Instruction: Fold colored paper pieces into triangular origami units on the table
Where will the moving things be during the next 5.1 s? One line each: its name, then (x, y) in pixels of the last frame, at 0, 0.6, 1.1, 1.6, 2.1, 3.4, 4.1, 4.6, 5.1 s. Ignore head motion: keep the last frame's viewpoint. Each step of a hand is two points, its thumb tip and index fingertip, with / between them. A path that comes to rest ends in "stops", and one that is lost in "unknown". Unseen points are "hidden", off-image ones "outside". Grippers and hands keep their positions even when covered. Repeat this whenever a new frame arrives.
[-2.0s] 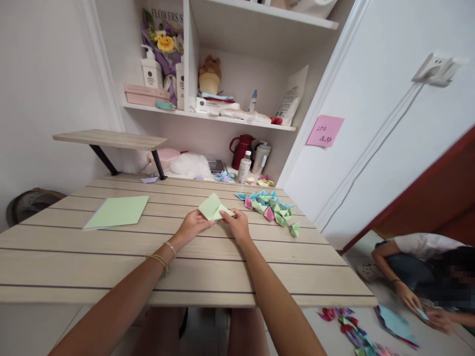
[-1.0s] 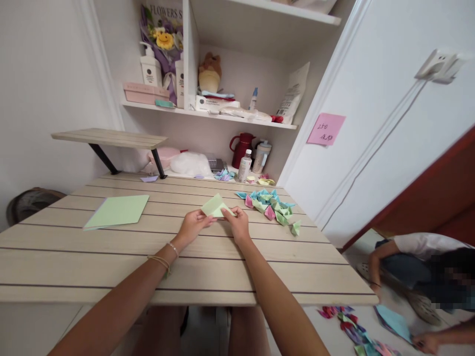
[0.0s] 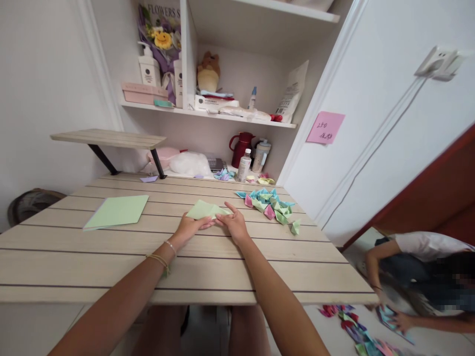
folded light green origami paper: (206, 211) (205, 203) (209, 210) (214, 202) (215, 205) (212, 208) (207, 205) (208, 205) (213, 212)
left hand: (212, 219)/(211, 216) (208, 213)/(208, 215) (207, 213)/(205, 200) (213, 219)/(212, 206) (212, 219)/(210, 214) (213, 222)/(212, 218) (207, 217)/(205, 214) stops
right hand: (219, 215)/(223, 205) (226, 208)/(220, 212) (215, 225)/(218, 204) (226, 209)/(224, 211) (227, 207)/(228, 213) (218, 216)/(223, 207) (221, 213)/(219, 216) (220, 214)/(218, 218) (219, 214)/(215, 215)

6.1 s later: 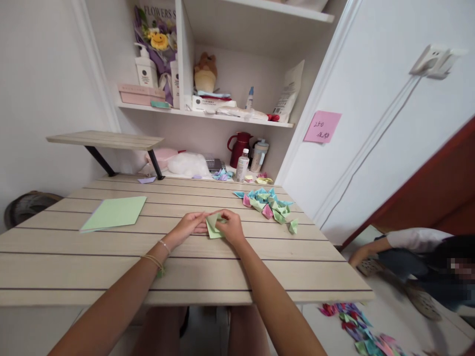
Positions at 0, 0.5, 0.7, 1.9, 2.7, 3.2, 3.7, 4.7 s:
right hand: (216, 222)/(214, 220) (217, 225)/(209, 216) (217, 218)/(211, 210) (219, 219)/(217, 215) (217, 223)/(214, 217) (214, 233)/(212, 215) (215, 225)/(211, 215) (215, 221)/(217, 222)

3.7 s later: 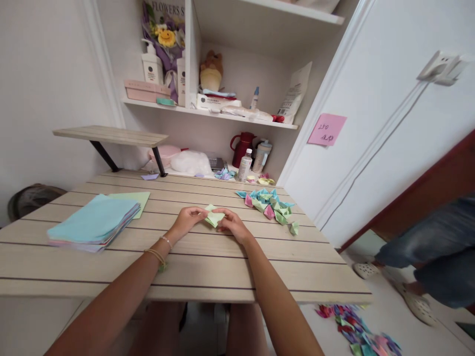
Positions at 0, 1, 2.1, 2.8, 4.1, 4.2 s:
left hand: (208, 215)/(209, 215) (212, 223)/(213, 210) (213, 224)/(213, 220) (210, 219)/(208, 211) stops
right hand: (218, 224)/(214, 213) (218, 219)/(220, 221) (216, 221)/(219, 213) (222, 213)/(222, 210) (213, 228)/(212, 223) (215, 226)/(212, 220)

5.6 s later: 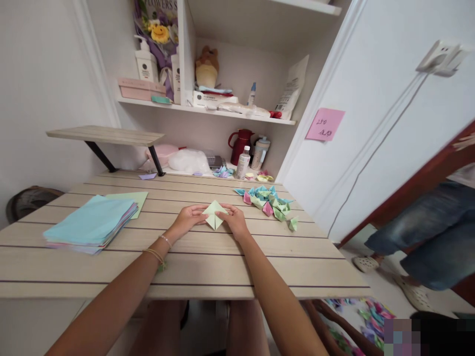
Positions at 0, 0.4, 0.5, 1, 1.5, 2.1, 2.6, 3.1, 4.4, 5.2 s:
folded light green origami paper: (215, 215) (213, 213) (213, 213) (210, 217) (206, 214) (209, 221) (207, 222) (210, 203) (209, 215) (207, 221)
left hand: (208, 217)/(209, 208) (207, 214)/(208, 209) (206, 214)/(207, 210) (207, 216)/(207, 213) (202, 211)/(202, 208) (211, 222)/(202, 212) (212, 223)/(210, 216) (202, 207)/(203, 208) (211, 221)/(206, 215) (208, 215)/(208, 213)
right hand: (218, 214)/(218, 205) (218, 214)/(218, 204) (218, 214)/(218, 204) (216, 215)/(213, 209) (217, 225)/(214, 207) (216, 214)/(219, 215) (216, 216)/(217, 209) (215, 214)/(216, 211) (215, 216)/(220, 212) (218, 211)/(217, 205)

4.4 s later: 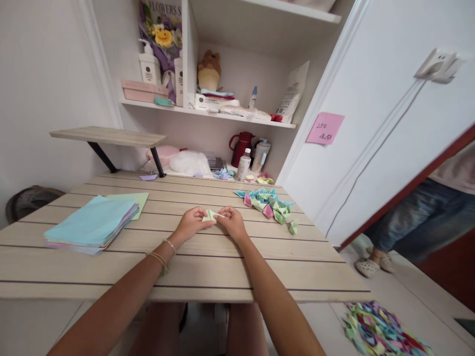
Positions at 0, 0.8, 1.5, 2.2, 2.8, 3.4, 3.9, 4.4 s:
left hand: (212, 223)/(207, 217) (209, 216)/(208, 215) stops

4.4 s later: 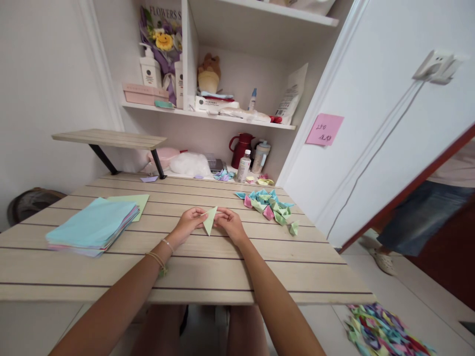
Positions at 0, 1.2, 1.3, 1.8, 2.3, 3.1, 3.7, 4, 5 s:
left hand: (208, 216)/(206, 214) (212, 221)/(212, 214) (210, 219)/(210, 213) (209, 217)/(207, 214) (214, 224)/(213, 222) (210, 218)/(206, 210) (207, 214)/(206, 212) (209, 217)/(211, 216) (208, 216)/(208, 213)

